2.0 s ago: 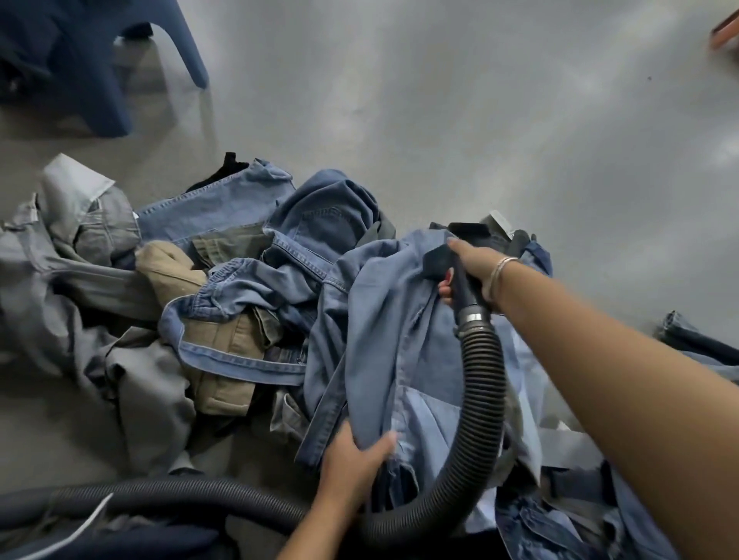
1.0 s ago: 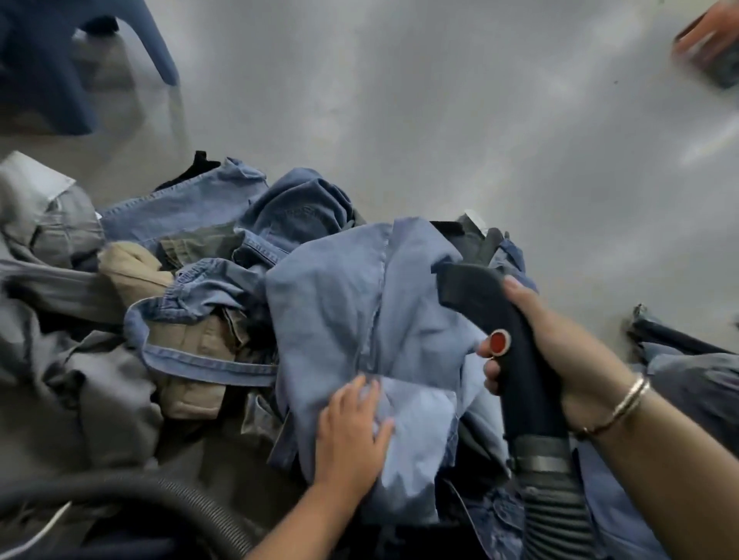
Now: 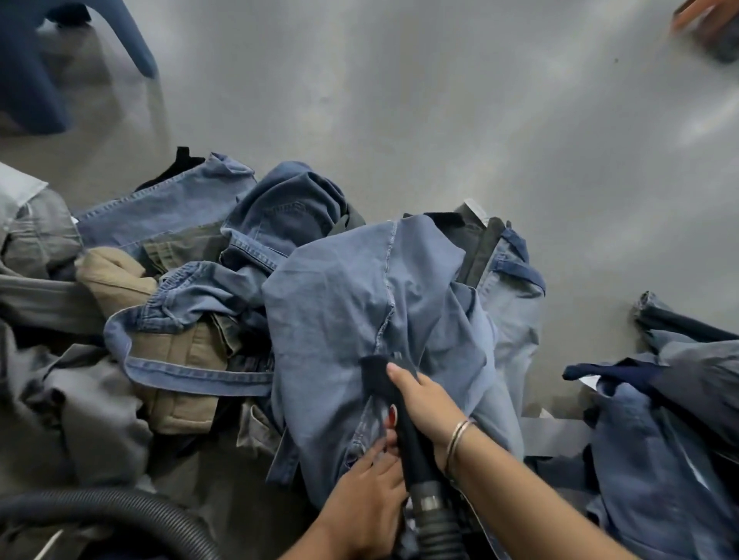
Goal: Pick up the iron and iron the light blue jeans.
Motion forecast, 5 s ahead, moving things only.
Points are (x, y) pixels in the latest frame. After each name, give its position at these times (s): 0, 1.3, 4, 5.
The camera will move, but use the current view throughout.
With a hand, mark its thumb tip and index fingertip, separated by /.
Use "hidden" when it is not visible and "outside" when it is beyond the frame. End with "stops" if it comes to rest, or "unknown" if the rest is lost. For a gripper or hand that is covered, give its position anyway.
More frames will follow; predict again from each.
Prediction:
black handheld steam iron with red button and hose: (404, 416) (467, 400) hidden outside
light blue jeans: (369, 341) (375, 354) hidden (652, 121)
left hand: (405, 502)/(414, 474) (343, 368)/(286, 349) unknown
right hand: (387, 365)/(384, 390) (444, 339)/(432, 371) unknown

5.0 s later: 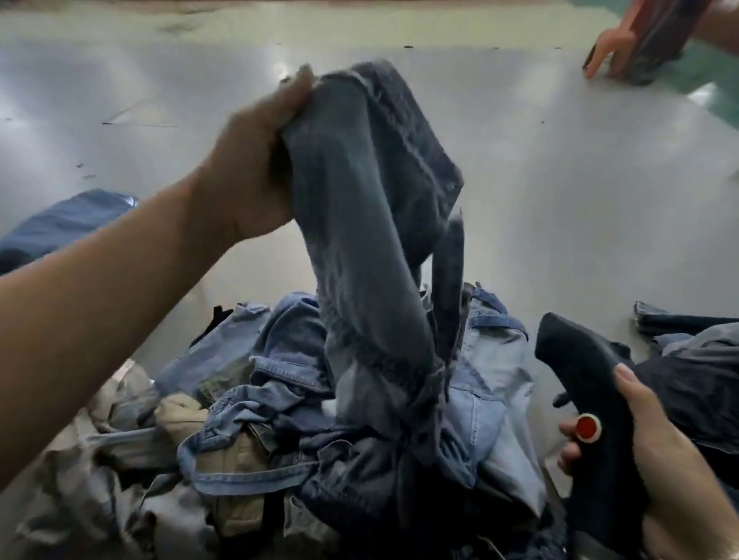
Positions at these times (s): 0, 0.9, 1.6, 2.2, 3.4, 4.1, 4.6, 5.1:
black handheld steam iron with red button and hose: (600, 416) (459, 481) (467, 436) (505, 434) (535, 422) (549, 457) (508, 441) (503, 435)
light blue jeans: (375, 271) (399, 401) (393, 415) (364, 412) (400, 414) (396, 442) (387, 438) (388, 442)
left hand: (314, 80)/(364, 105) (349, 327)/(410, 336) (355, 342)/(413, 354) (307, 394)/(298, 373) (370, 426)/(361, 423) (372, 418)/(399, 399) (383, 447)/(398, 411) (358, 445)/(386, 411)
right hand: (605, 358)/(566, 379) (450, 453)/(422, 394) (445, 371)/(427, 390) (493, 376)/(466, 390) (524, 358)/(492, 381) (541, 396)/(492, 401) (492, 369)/(466, 412) (490, 363)/(472, 425)

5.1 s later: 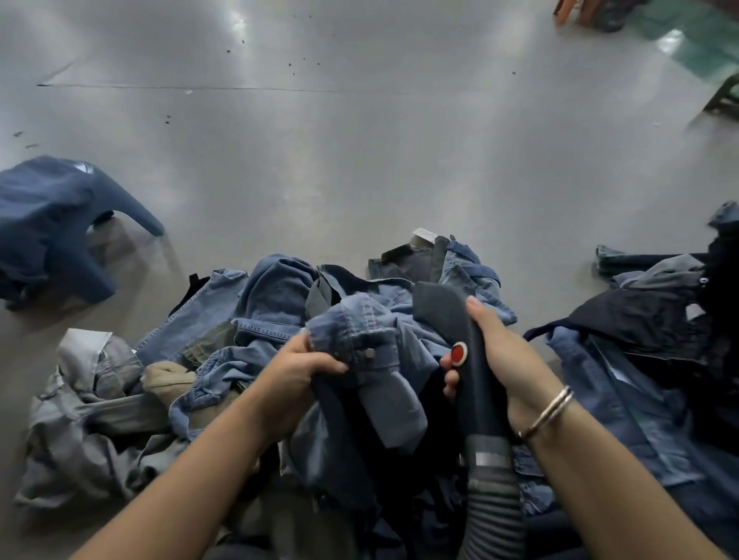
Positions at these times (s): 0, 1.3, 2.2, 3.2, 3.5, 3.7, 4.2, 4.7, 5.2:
black handheld steam iron with red button and hose: (471, 352) (527, 337) (483, 399) (419, 395) (458, 374) (423, 457) (409, 387) (439, 436) (451, 363)
light blue jeans: (369, 369) (387, 362) (399, 365) (386, 363) (389, 369) (395, 358) (386, 359) (384, 367) (390, 385)
left hand: (342, 375)/(366, 342) (351, 273)/(363, 302) (382, 378)/(363, 377) (373, 397)/(407, 409) (355, 387)/(392, 395) (363, 378)/(401, 392) (371, 397)/(397, 405) (333, 388)/(365, 384) (358, 414)/(387, 420)
right hand: (459, 292)/(444, 347) (525, 283)/(487, 325) (469, 345)/(457, 380) (406, 339)/(398, 365) (439, 318)/(430, 350) (402, 398)/(396, 408) (398, 332)/(388, 359) (419, 380)/(408, 393) (438, 312)/(431, 334)

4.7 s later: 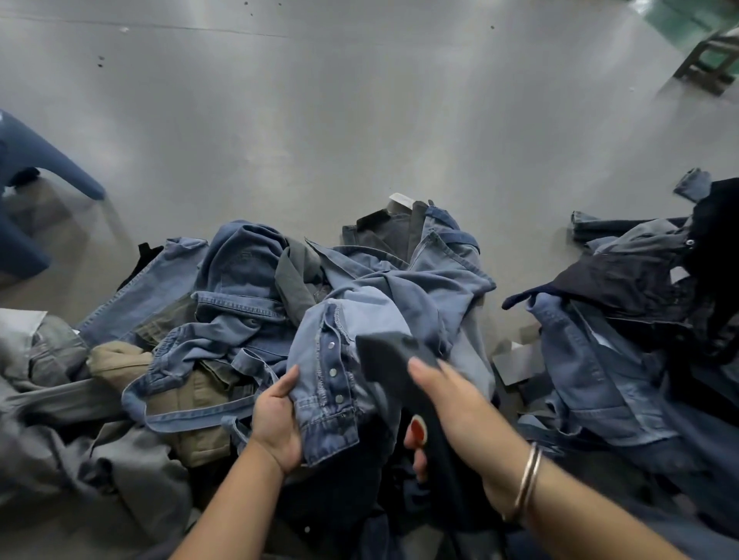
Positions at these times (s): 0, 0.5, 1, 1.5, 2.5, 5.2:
black handheld steam iron with red button and hose: (430, 416) (439, 335) (441, 376) (453, 336) (492, 349) hidden
light blue jeans: (364, 341) (371, 360) (365, 355) (370, 361) (334, 341) hidden
left hand: (308, 366)/(343, 360) (337, 392)/(368, 396) (349, 351)/(351, 364) (347, 389)/(368, 383) (273, 260)/(265, 251) unknown
right hand: (406, 356)/(394, 370) (426, 280)/(417, 305) (416, 317)/(408, 342) (437, 283)/(430, 312) (476, 286)/(459, 313) unknown

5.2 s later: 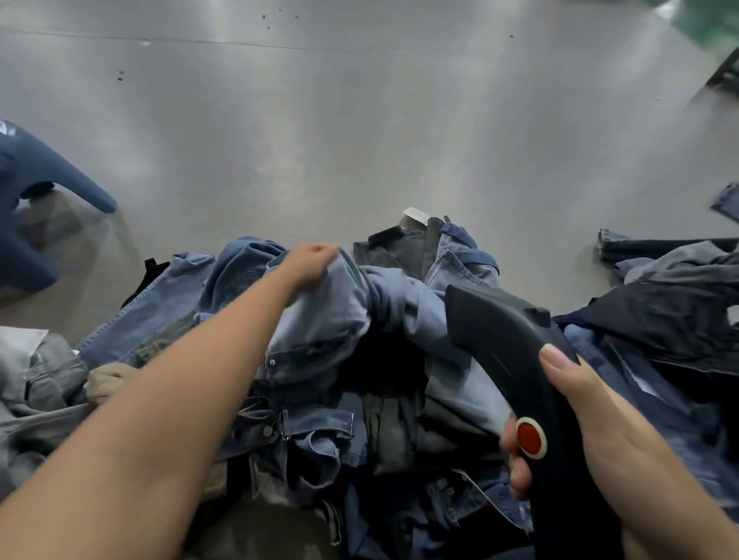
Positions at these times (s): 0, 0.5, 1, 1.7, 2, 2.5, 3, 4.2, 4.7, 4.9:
black handheld steam iron with red button and hose: hidden hidden (524, 452) (456, 440) (459, 486) (509, 430) (502, 438) (419, 523) (415, 533) (452, 417)
light blue jeans: hidden (341, 311) (350, 337) (351, 353) (354, 350) (347, 376) (346, 381) (319, 346) (317, 350) (319, 372)

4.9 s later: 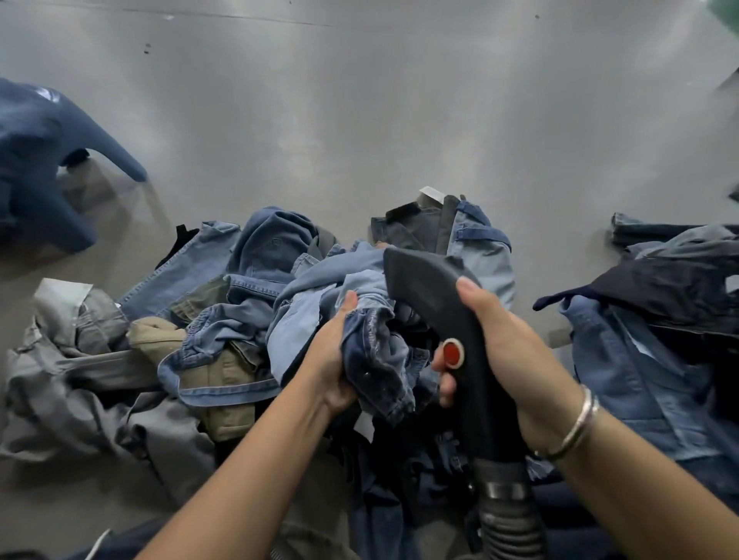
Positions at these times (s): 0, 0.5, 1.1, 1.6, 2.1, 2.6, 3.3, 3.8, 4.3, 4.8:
black handheld steam iron with red button and hose: (468, 341) (518, 354) (553, 318) (522, 351) (509, 367) (492, 372) (630, 320) (504, 378) (433, 394) (470, 396)
light blue jeans: (346, 318) (358, 314) (361, 312) (333, 317) (321, 312) (326, 314) (359, 172) (361, 311) (354, 303) (352, 306)
left hand: (360, 295)/(379, 312) (359, 280)/(385, 289) (305, 243)/(328, 259) (303, 335)/(275, 365) (268, 322)/(277, 315) (299, 339)/(244, 330) (276, 21)/(321, 33) (343, 309)/(360, 309) (347, 316)/(384, 327) (354, 319)/(374, 320)
right hand: (452, 279)/(424, 310) (500, 287)/(459, 326) (547, 250)/(507, 295) (506, 284)/(472, 320) (490, 305)/(463, 341) (485, 317)/(452, 329) (668, 253)/(559, 282) (486, 315)/(463, 329) (413, 338)/(400, 333) (447, 339)/(431, 350)

